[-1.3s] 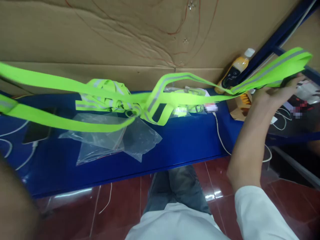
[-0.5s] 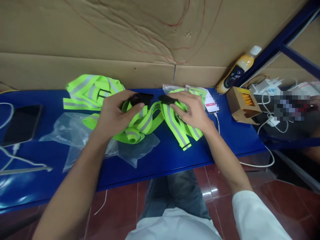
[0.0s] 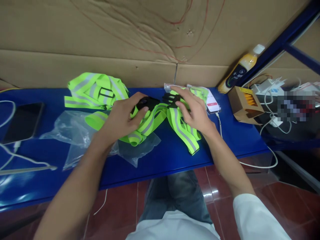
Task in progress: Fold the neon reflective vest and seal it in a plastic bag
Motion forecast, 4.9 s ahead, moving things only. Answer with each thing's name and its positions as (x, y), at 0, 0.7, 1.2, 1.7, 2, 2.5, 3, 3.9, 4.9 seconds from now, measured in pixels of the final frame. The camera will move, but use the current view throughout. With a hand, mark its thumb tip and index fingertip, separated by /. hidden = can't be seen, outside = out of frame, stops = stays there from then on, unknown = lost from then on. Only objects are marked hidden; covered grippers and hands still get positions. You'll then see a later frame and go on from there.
neon reflective strap vest: (153, 120) (152, 121) (154, 124) (155, 125) (155, 125) (156, 124) (160, 113) (157, 121) (153, 119)
left hand: (147, 108)/(149, 101) (148, 105)/(143, 105) (153, 116)/(149, 116) (154, 118)/(151, 116) (155, 117)/(151, 117) (158, 114)/(153, 99) unknown
right hand: (178, 103)/(169, 91) (171, 106)/(169, 99) (177, 102)/(167, 102) (177, 101)/(168, 101) (173, 106)/(164, 105) (173, 102)/(170, 102) (185, 97)/(180, 93) (167, 105)/(167, 95) (163, 116)/(160, 94)

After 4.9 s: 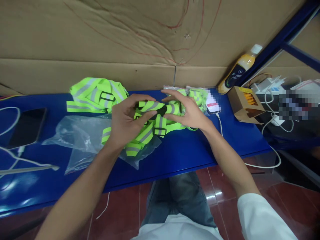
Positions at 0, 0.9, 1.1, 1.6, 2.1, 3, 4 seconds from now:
neon reflective strap vest: (153, 121) (151, 115) (156, 113) (159, 112) (153, 110) (149, 115) (155, 118)
left hand: (160, 112)/(154, 101) (158, 115)/(150, 98) (159, 117)/(155, 105) (156, 114)/(146, 87) (158, 112)/(150, 99) (160, 117)/(151, 102) (161, 106)/(151, 91)
right hand: (163, 118)/(159, 96) (163, 117)/(154, 99) (165, 116)/(163, 85) (175, 110)/(160, 102) (168, 115)/(154, 103) (158, 126)/(152, 102) (163, 124)/(159, 115)

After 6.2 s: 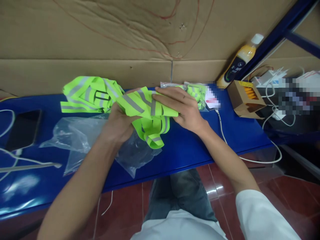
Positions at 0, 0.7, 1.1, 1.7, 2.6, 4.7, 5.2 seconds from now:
neon reflective strap vest: (149, 112) (146, 111) (150, 112) (147, 117) (152, 108) (148, 102) (147, 101)
left hand: (150, 115)/(141, 93) (153, 112)/(145, 86) (117, 90)/(146, 87) (146, 105)/(152, 103) (144, 97)/(147, 99) (118, 84)/(139, 95) (144, 97)/(152, 88)
right hand: (168, 107)/(151, 99) (157, 113)/(156, 97) (156, 116)/(152, 98) (165, 111)/(145, 108) (160, 112)/(156, 96) (154, 115)/(155, 105) (150, 115)/(154, 97)

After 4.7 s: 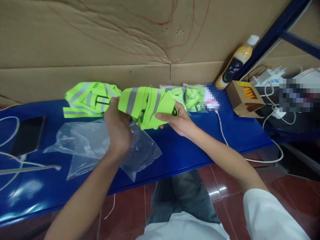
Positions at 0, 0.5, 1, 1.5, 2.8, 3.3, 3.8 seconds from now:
neon reflective strap vest: (148, 106) (146, 105) (150, 103) (159, 95) (145, 107) (154, 102) (163, 98)
clear plastic zip bag: (138, 153) (138, 153) (138, 153) (137, 147) (139, 123) (145, 121) (142, 114)
left hand: (118, 90)/(139, 100) (143, 101)/(151, 92) unknown
right hand: (153, 118)/(155, 109) (150, 118)/(153, 101) (155, 114)/(158, 99) (162, 104)/(166, 96) (154, 118)/(155, 103) (164, 110)/(164, 102) (172, 106)/(169, 91)

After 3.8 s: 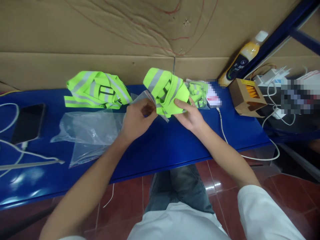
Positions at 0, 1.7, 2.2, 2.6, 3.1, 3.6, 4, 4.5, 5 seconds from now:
neon reflective strap vest: (166, 92) (162, 96) (165, 94) (157, 100) (160, 93) (167, 88) (160, 100) (162, 102) (161, 104)
clear plastic zip bag: (145, 107) (152, 114) (154, 114) (151, 101) (152, 99) (152, 96) (143, 82) (127, 90) (127, 89)
left hand: (160, 111)/(154, 111) (150, 111)/(147, 112) (156, 111)/(155, 111) (157, 114)/(149, 116) (149, 108)/(145, 113) (147, 110)/(144, 116) (142, 103)/(133, 113) (143, 106)/(139, 116) (145, 102)/(140, 113)
right hand: (176, 99)/(172, 85) (173, 107)/(170, 97) (173, 102)/(172, 93) (168, 112)/(166, 99) (168, 106)/(171, 94) (172, 99)/(176, 89) (168, 110)/(168, 94) (166, 108)/(166, 93) (173, 112)/(158, 103)

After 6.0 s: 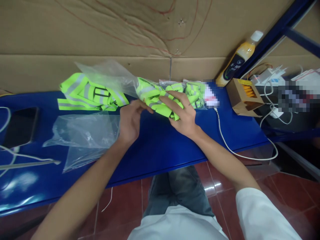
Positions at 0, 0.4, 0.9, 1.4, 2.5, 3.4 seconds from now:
neon reflective strap vest: (158, 99) (148, 113) (151, 111) (146, 114) (147, 102) (141, 104)
clear plastic zip bag: (110, 78) (88, 74) (100, 77) (126, 93) (122, 88) (104, 82)
left hand: (135, 96)/(147, 111) (111, 85)/(142, 92) (130, 92)/(149, 94) (147, 101)/(146, 106) (156, 106)/(150, 100) (154, 103)/(145, 99)
right hand: (170, 110)/(157, 100) (155, 118)/(143, 116) (152, 119)/(140, 116) (146, 132)/(136, 129) (164, 108)/(160, 99) (158, 107)/(151, 96)

